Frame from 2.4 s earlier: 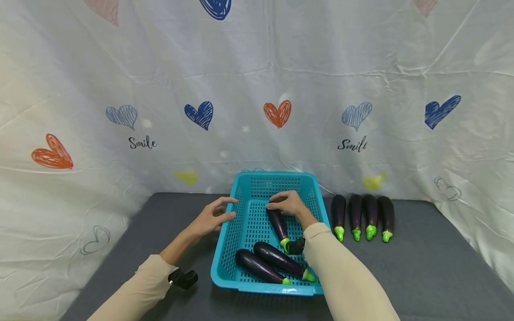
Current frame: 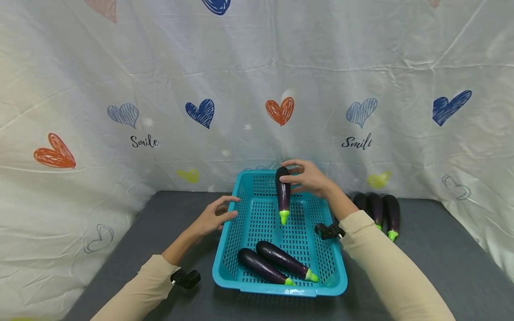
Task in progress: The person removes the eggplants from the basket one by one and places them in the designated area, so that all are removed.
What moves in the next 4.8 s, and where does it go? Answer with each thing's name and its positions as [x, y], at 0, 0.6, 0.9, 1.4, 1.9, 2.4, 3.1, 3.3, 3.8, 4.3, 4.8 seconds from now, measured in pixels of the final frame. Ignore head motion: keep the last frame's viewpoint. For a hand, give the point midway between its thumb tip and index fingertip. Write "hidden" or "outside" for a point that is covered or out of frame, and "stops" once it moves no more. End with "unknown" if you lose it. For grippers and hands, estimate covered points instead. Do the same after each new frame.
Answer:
purple eggplant with green stem: [284, 193] [295, 190] [301, 184] [312, 190] [321, 194] [335, 194] [377, 202] [380, 202] [399, 208] [410, 211] [413, 213]
right hand: [281, 172] [291, 171] [297, 165] [309, 170] [318, 173] [332, 172] [366, 180] [374, 183] [398, 190] [409, 194] [412, 197]

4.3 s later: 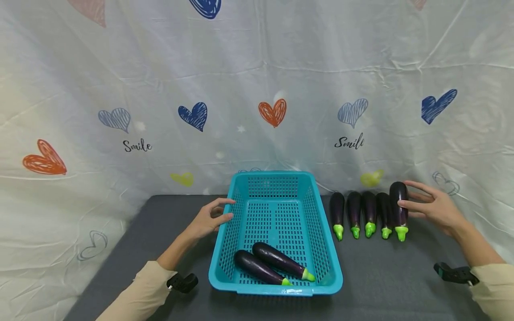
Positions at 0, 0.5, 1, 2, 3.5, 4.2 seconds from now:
right hand: [401, 192] [404, 194] [402, 199] [403, 193] [328, 178] [282, 174]

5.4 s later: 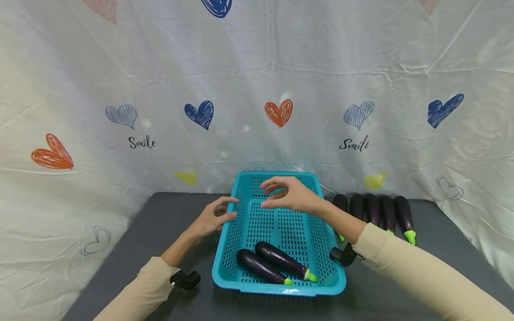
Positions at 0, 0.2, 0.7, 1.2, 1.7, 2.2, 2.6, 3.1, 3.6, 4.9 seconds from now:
purple eggplant with green stem: [284, 260] [284, 260] [284, 260] [284, 260] [284, 260] [284, 259] [282, 254] [280, 238] [287, 230] [337, 210]
right hand: [260, 196] [262, 200] [276, 223] [272, 245] [266, 250] [266, 251] [265, 239] [270, 216] [282, 204] [341, 189]

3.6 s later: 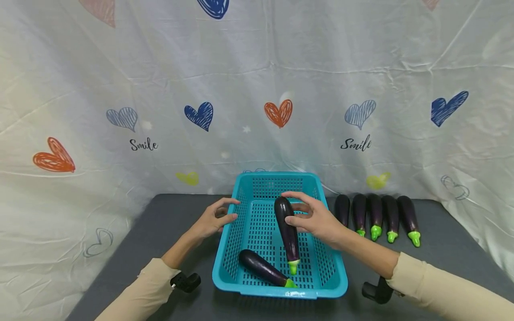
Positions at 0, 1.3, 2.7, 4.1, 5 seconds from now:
purple eggplant with green stem: [288, 232] [338, 211] [398, 218] [430, 220] [425, 220]
right hand: [282, 206] [342, 189] [402, 199] [428, 202] [419, 207]

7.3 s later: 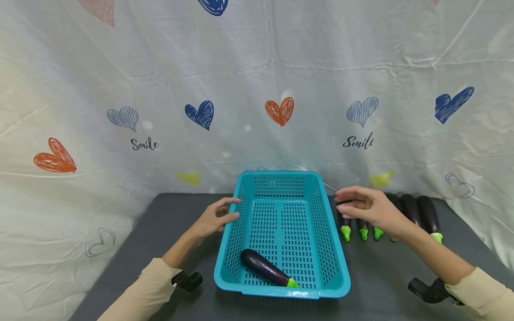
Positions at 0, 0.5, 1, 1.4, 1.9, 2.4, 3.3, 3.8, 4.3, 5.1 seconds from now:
purple eggplant with green stem: [266, 268] [266, 268] [266, 268] [266, 268] [266, 268] [266, 268] [267, 266] [266, 263] [267, 255] [270, 245]
right hand: [340, 202] [323, 218] [301, 235] [282, 247] [266, 250] [261, 254] [254, 259] [252, 250] [253, 238] [259, 224]

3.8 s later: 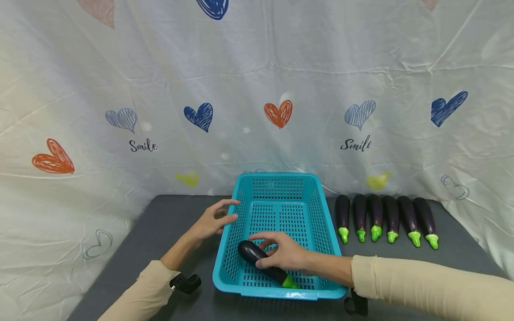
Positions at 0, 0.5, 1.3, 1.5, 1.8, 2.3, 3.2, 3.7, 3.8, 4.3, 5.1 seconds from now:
purple eggplant with green stem: [264, 264] [266, 256] [269, 246] [271, 244] [273, 244] [280, 240] [295, 222] [324, 208] [332, 205] [377, 210] [427, 231]
right hand: [251, 252] [251, 239] [257, 225] [260, 223] [262, 224] [272, 220] [293, 202] [326, 188] [335, 185] [381, 190] [427, 209]

